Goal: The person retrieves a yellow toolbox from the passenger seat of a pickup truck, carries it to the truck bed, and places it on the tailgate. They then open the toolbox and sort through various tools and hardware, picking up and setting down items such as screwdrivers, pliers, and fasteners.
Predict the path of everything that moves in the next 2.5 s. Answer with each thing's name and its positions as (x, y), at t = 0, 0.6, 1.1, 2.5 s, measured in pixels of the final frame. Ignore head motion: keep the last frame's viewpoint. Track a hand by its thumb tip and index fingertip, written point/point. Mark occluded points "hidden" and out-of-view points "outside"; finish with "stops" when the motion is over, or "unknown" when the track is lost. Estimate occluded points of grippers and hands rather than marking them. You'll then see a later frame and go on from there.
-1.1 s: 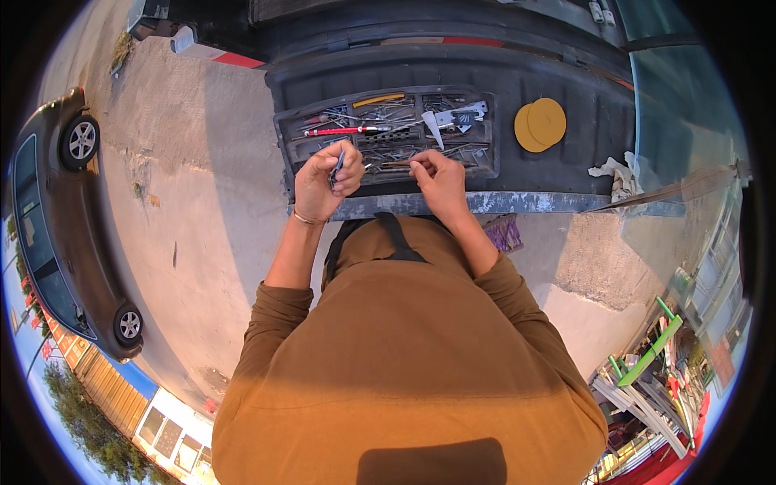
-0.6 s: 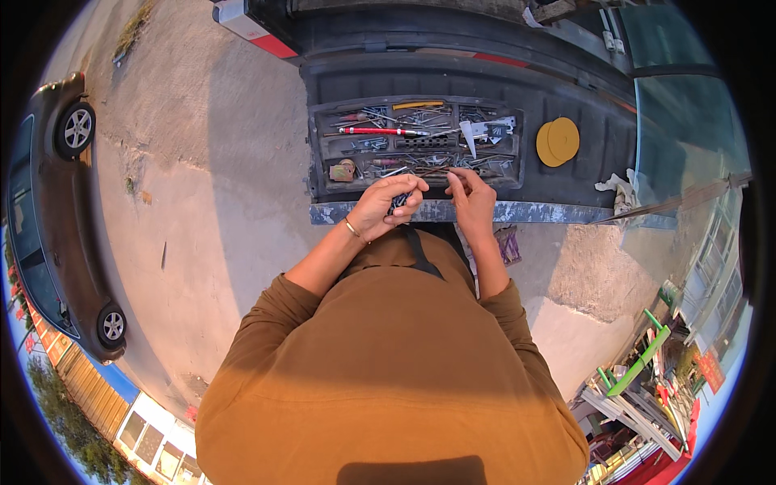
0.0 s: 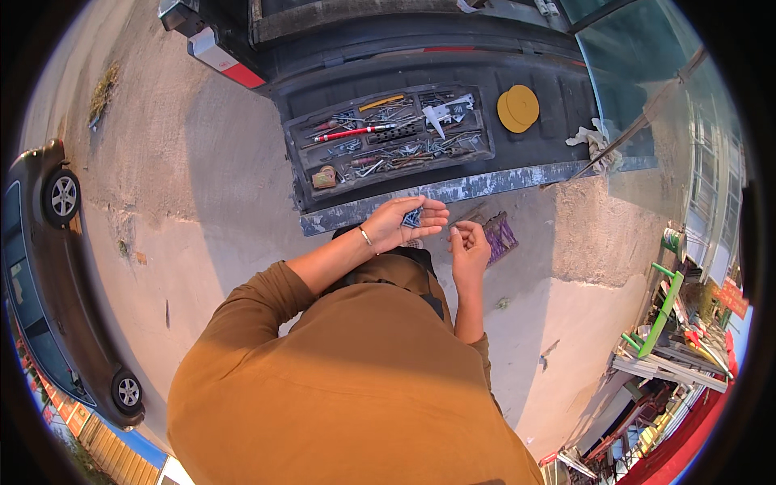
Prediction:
handful of blue screws: (412, 218) (514, 313) (505, 319) (483, 302)
left hand: (422, 192)/(442, 205) (533, 293)/(540, 311) (544, 327)/(552, 314) (349, 114)/(347, 112)
right hand: (455, 228)/(455, 229) (529, 314)/(530, 296) (524, 321)/(528, 301) (505, 295)/(497, 291)

